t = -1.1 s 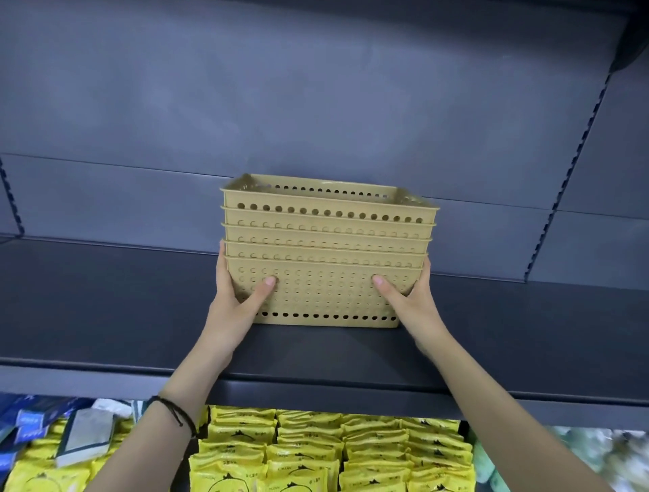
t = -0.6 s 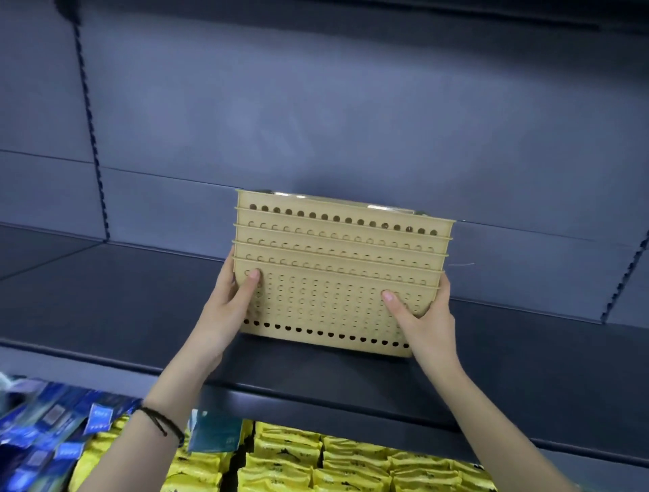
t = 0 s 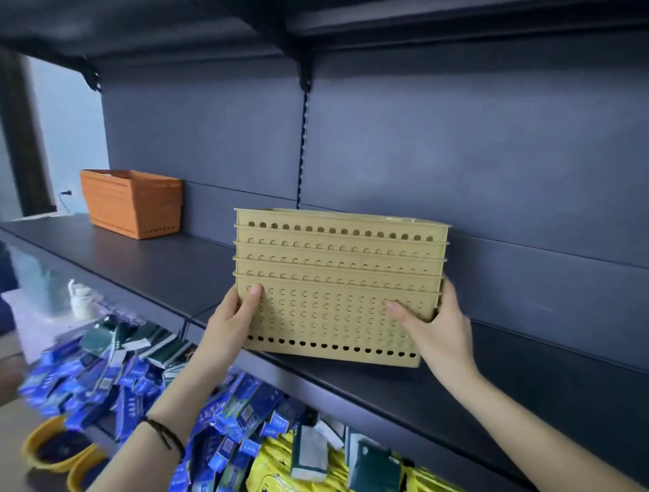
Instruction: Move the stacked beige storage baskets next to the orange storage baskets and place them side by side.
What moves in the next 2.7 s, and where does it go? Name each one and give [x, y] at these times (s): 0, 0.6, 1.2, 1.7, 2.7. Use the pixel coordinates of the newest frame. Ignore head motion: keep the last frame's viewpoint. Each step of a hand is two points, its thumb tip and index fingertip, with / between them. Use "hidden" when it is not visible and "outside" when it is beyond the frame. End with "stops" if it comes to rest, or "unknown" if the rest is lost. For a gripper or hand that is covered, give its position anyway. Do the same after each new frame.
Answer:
stack of beige perforated baskets: [339, 287] [214, 237] [189, 227] [175, 220] [182, 214]
left hand: [258, 282]/[266, 280] [126, 246]/[143, 247] [127, 229]/[140, 226] [126, 222]/[136, 218] [129, 222]/[127, 234]
right hand: [385, 305]/[426, 268] [261, 250]/[293, 229] [217, 248]/[243, 235] [192, 237]/[216, 228] [186, 227]/[211, 214]

